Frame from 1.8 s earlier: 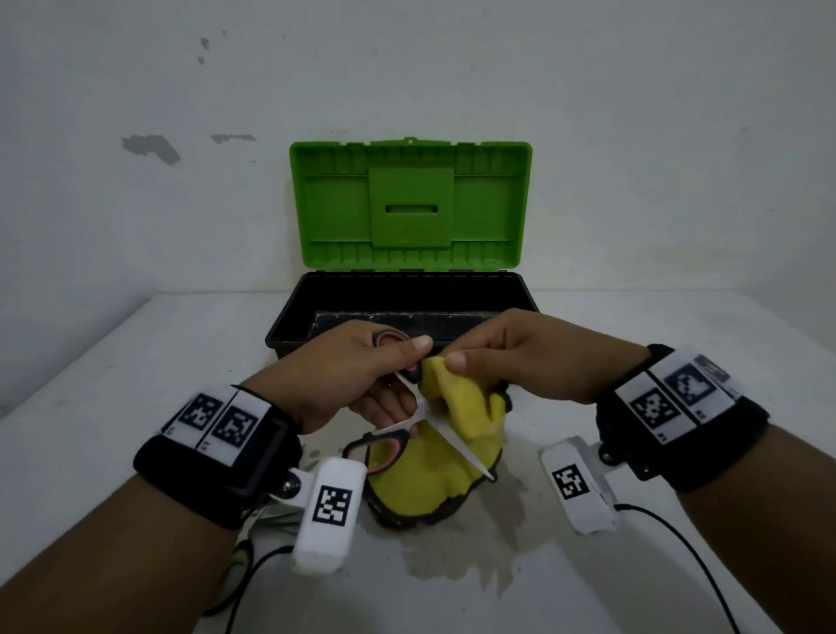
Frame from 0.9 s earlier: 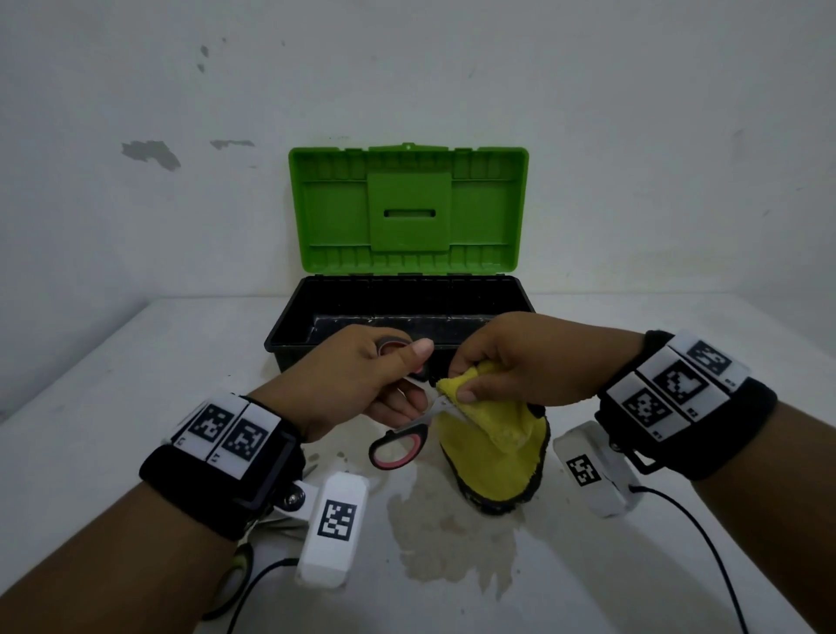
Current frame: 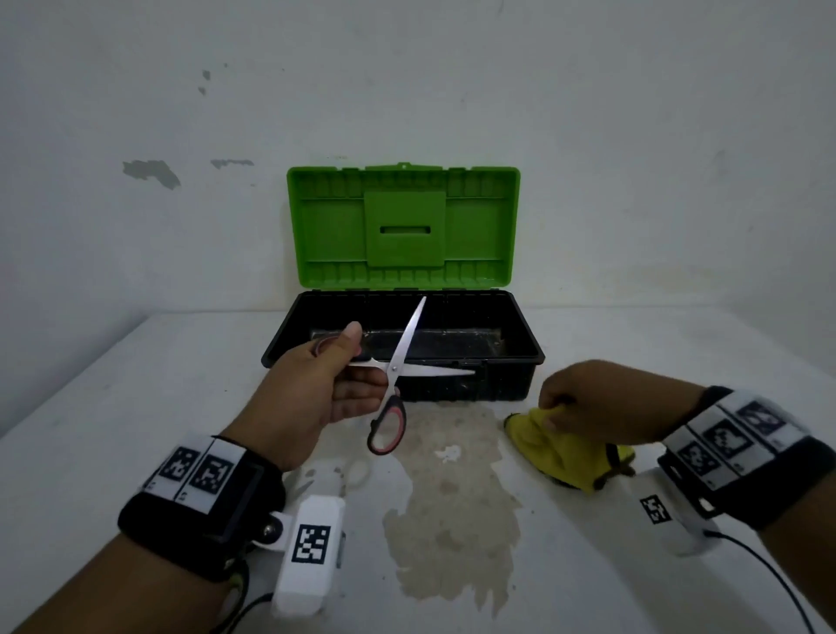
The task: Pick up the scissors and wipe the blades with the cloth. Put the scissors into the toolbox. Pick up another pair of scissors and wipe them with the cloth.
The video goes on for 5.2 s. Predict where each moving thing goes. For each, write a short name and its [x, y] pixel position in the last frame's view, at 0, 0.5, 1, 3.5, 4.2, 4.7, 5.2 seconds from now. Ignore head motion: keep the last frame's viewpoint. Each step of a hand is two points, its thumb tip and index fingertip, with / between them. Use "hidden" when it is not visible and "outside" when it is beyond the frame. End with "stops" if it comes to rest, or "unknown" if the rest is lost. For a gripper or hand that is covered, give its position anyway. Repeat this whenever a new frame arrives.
red and black handled scissors: [393, 370] [435, 355] [429, 341] hidden hidden hidden hidden
left hand: [359, 324]/[370, 353] [379, 344]/[401, 342] [389, 374]/[393, 360] unknown
right hand: [544, 415]/[544, 416] [470, 374]/[470, 408] [446, 376]/[437, 411] unknown

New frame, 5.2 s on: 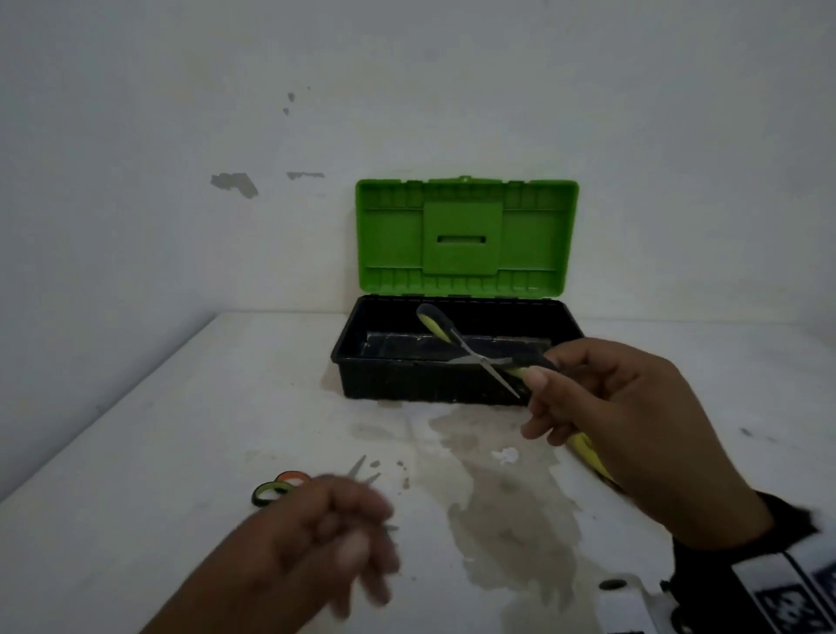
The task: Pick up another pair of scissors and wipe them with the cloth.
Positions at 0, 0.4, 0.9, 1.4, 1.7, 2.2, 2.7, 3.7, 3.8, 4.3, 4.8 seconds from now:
yellow cloth with black trim: [590, 456] [590, 456] [590, 456] [590, 456] [628, 456] [652, 437] [615, 429] [568, 471] [561, 452] [588, 466] [591, 469]
green and black handled scissors: hidden [546, 357] [547, 364] [507, 382] [517, 396] [523, 389] [531, 389] [517, 390] [518, 390] [518, 387] [512, 387]

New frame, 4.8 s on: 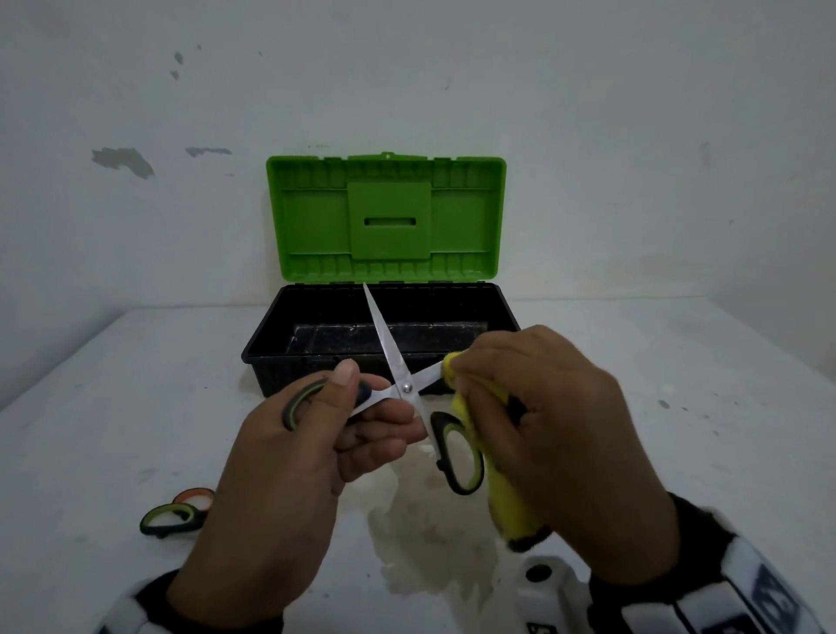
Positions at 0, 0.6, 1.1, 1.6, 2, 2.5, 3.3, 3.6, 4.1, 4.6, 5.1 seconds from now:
yellow cloth with black trim: [499, 468] [541, 435] [514, 463] [515, 468] [545, 443] [513, 472] [519, 460] [511, 457] [536, 529] [444, 528] [523, 404]
green and black handled scissors: [406, 388] [400, 397] [405, 399] [400, 398] [406, 397] [409, 404] [408, 397] [406, 396] [396, 391] [400, 361] [399, 387]
left hand: [346, 374]/[391, 387] [343, 384]/[389, 399] [353, 395]/[393, 407] [352, 379]/[388, 398] [362, 390]/[395, 401] [365, 394]/[396, 405] [355, 379]/[395, 394] [353, 379]/[390, 396] [362, 351]/[381, 376] [367, 331]/[390, 338] [372, 335]/[395, 367]
right hand: [471, 378]/[462, 371] [514, 348]/[510, 332] [483, 367]/[473, 364] [479, 367]/[469, 358] [495, 339]/[480, 333] [471, 366]/[459, 379] [481, 374]/[473, 367] [493, 366]/[488, 357] [482, 429]/[480, 443] [411, 439]/[407, 449] [489, 342]/[478, 334]

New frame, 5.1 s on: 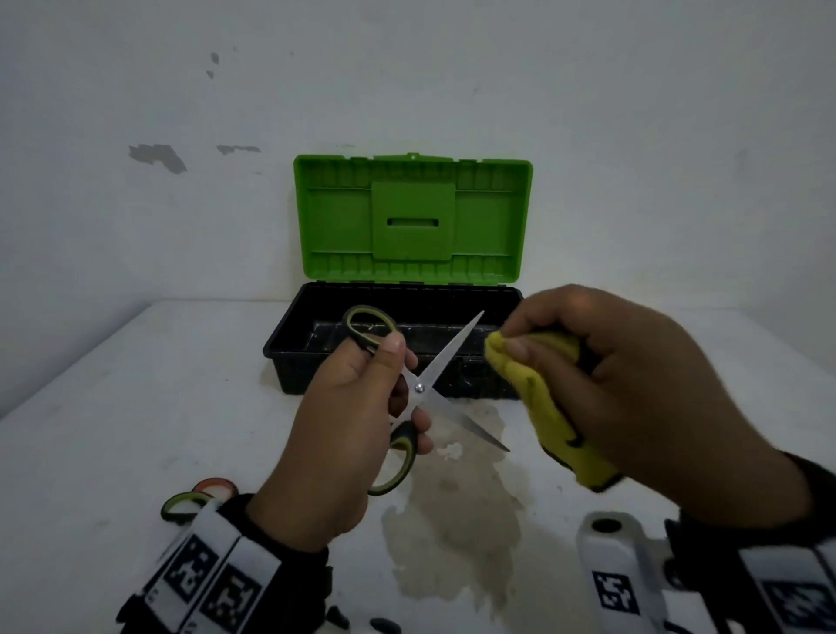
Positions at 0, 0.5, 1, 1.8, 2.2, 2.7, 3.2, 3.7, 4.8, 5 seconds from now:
yellow cloth with black trim: [549, 412] [458, 468] [477, 479] [469, 442] [539, 438] [475, 457] [490, 499] [559, 436] [499, 494] [547, 458]
green and black handled scissors: [419, 388] [414, 406] [422, 406] [405, 407] [405, 412] [413, 414] [423, 417] [425, 422] [429, 413] [429, 424]
left hand: [394, 334]/[417, 367] [408, 337]/[409, 387] [411, 345]/[415, 388] [392, 351]/[400, 394] [393, 356]/[403, 400] [406, 355]/[406, 403] [418, 356]/[415, 404] [421, 364]/[421, 407] [422, 360]/[422, 400] [420, 370]/[420, 408]
right hand: [515, 347]/[504, 339] [431, 422]/[426, 364] [464, 386]/[448, 364] [458, 371]/[450, 366] [524, 358]/[515, 332] [458, 411]/[447, 390] [467, 411]/[449, 401] [543, 355]/[534, 336] [460, 390]/[447, 379] [502, 372]/[490, 366]

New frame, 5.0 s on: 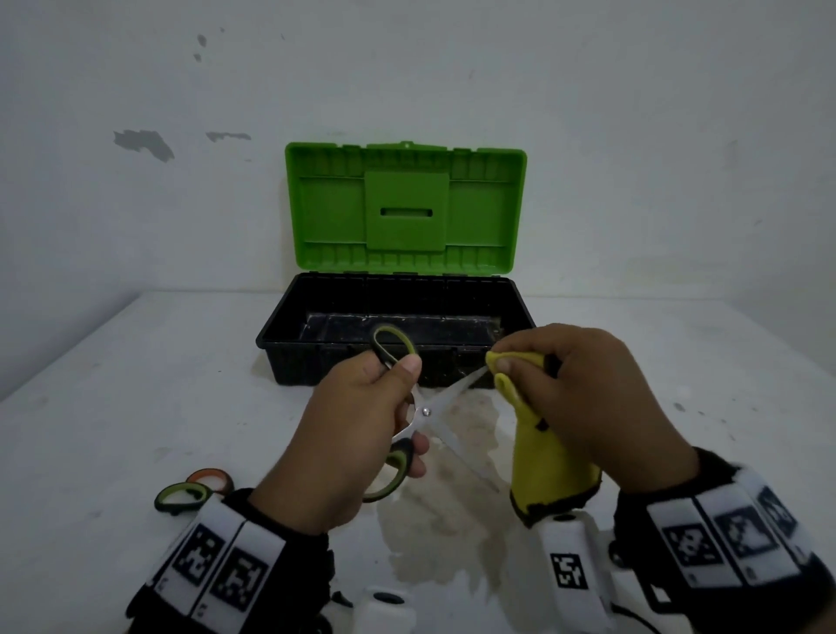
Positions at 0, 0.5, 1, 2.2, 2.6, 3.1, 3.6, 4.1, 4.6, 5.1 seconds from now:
yellow cloth with black trim: [542, 444] [511, 467] [557, 439] [486, 503] [471, 511] [563, 436] [493, 423] [483, 436] [474, 379] [508, 434]
green and black handled scissors: [426, 412] [425, 403] [409, 394] [436, 321] [420, 329] [424, 345] [432, 352] [433, 357] [436, 358] [429, 360]
left hand: [416, 359]/[417, 397] [411, 351]/[417, 384] [404, 352]/[403, 384] [377, 322]/[426, 348] [380, 317]/[426, 347] [390, 328]/[437, 347] [424, 352]/[444, 345] [427, 356]/[447, 353] [423, 355]/[445, 363] [417, 358]/[432, 360]
right hand: [498, 360]/[486, 354] [473, 388]/[460, 371] [528, 352]/[525, 345] [480, 358]/[484, 416] [453, 386]/[450, 426] [536, 335]/[555, 335] [475, 355]/[475, 325] [459, 375]/[460, 338] [473, 367]/[467, 344] [499, 359]/[487, 336]

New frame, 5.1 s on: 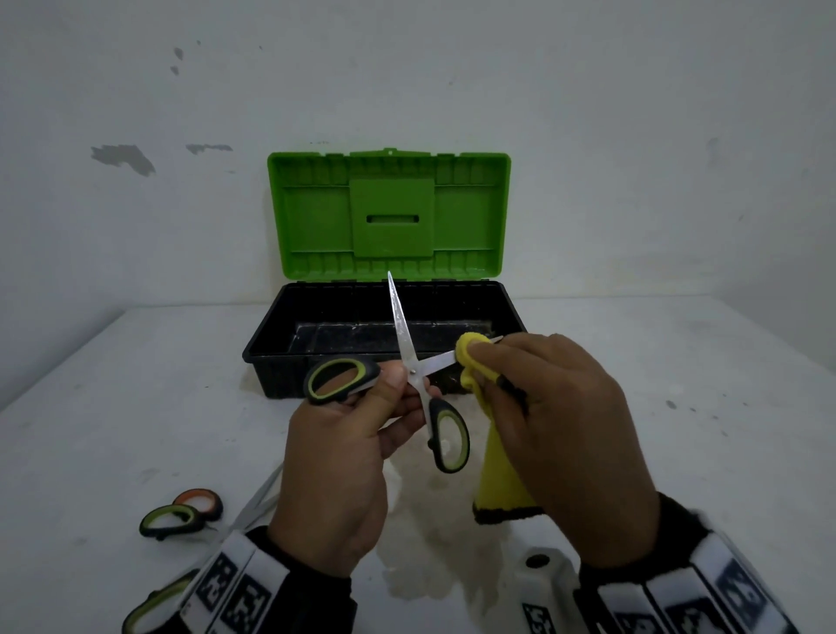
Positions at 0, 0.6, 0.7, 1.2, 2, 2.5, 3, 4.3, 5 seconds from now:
yellow cloth with black trim: [496, 444] [490, 438] [509, 430] [535, 401] [453, 373] [536, 428] [510, 447] [554, 420] [489, 456]
left hand: [402, 370]/[417, 371] [387, 363]/[409, 364] [388, 363]/[412, 368] [386, 363]/[406, 369] [401, 361]/[418, 369] [396, 370]/[418, 377] stops
right hand: [485, 368]/[473, 344] [491, 361]/[478, 334] [496, 353]/[485, 330] [522, 357]/[513, 333] [458, 378]/[453, 360] [520, 358]/[510, 348] [490, 360]/[473, 338] [522, 334]/[507, 311] [477, 373]/[460, 346]

